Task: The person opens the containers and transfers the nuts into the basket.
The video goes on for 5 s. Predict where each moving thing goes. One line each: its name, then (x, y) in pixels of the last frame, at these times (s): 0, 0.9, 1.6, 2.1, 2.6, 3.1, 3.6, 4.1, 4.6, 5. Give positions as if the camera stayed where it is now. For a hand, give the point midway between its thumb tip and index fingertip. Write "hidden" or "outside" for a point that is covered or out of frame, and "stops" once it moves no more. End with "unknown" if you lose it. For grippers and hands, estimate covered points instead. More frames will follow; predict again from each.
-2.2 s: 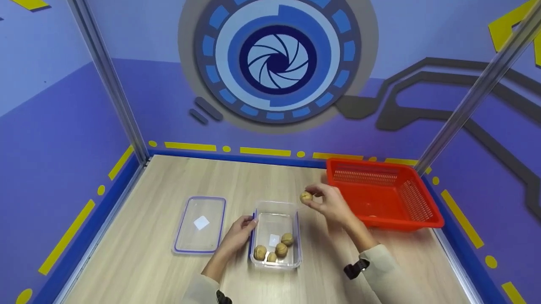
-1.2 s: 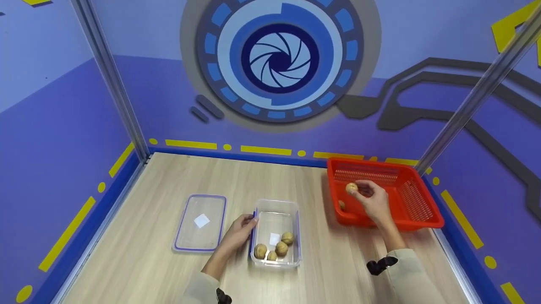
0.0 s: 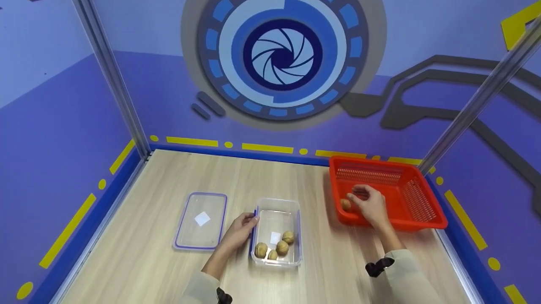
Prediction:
walnut: (261, 250) (261, 250) (261, 250) (261, 250) (261, 250) (261, 250) (260, 252) (261, 250) (261, 243) (270, 235)
right hand: (353, 194) (325, 194) (284, 216) (271, 228) (267, 237) (264, 248) (264, 252) (264, 251) (265, 246) (272, 238)

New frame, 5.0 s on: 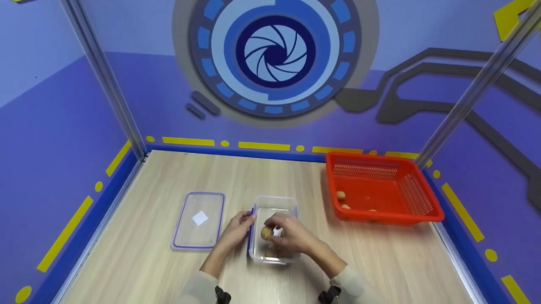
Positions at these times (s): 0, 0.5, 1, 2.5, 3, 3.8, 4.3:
walnut: (267, 232) (290, 207) (313, 193) (346, 191) (347, 191) (346, 192) hidden
right hand: (269, 235) (293, 210) (317, 195) (351, 192) (350, 193) (350, 193) (323, 196)

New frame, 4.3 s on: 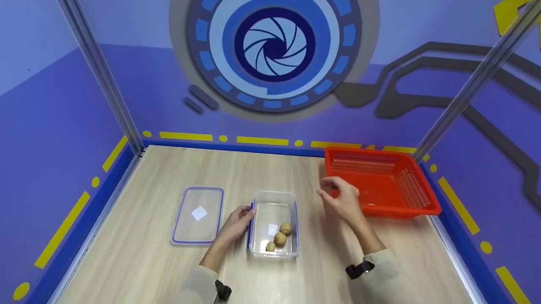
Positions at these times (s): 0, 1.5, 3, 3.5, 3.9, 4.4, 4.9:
walnut: (286, 228) (286, 228) (284, 226) (283, 221) (288, 212) (307, 192) (329, 176)
right hand: (323, 190) (284, 228) (284, 226) (283, 221) (288, 212) (309, 191) (334, 176)

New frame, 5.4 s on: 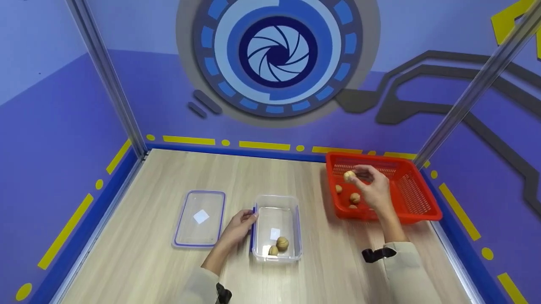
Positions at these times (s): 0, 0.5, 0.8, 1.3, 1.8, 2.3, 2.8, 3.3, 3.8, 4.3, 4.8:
walnut: (349, 177) (349, 183) (347, 186) (344, 189) (342, 200) stops
right hand: (354, 176) (354, 183) (351, 185) (350, 187) (346, 186) (311, 199) (287, 222) (281, 237) (282, 241) (284, 246) (284, 245)

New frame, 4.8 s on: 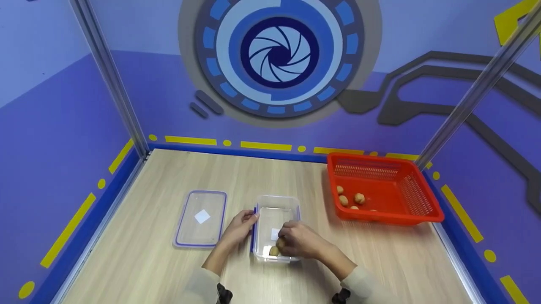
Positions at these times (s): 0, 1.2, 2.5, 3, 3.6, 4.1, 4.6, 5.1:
walnut: (281, 242) (293, 211) (345, 181) (347, 186) (345, 191) (345, 191) (345, 195) (342, 197)
right hand: (284, 246) (296, 215) (347, 184) (350, 189) (347, 194) (347, 194) (347, 192) (344, 190)

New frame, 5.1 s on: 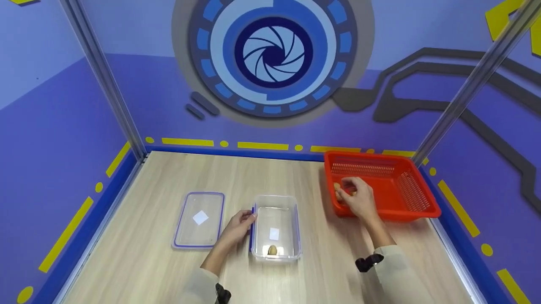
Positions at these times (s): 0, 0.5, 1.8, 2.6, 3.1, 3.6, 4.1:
right hand: (341, 188) (303, 202) (272, 243) (272, 249) (273, 250) (274, 251) (274, 244)

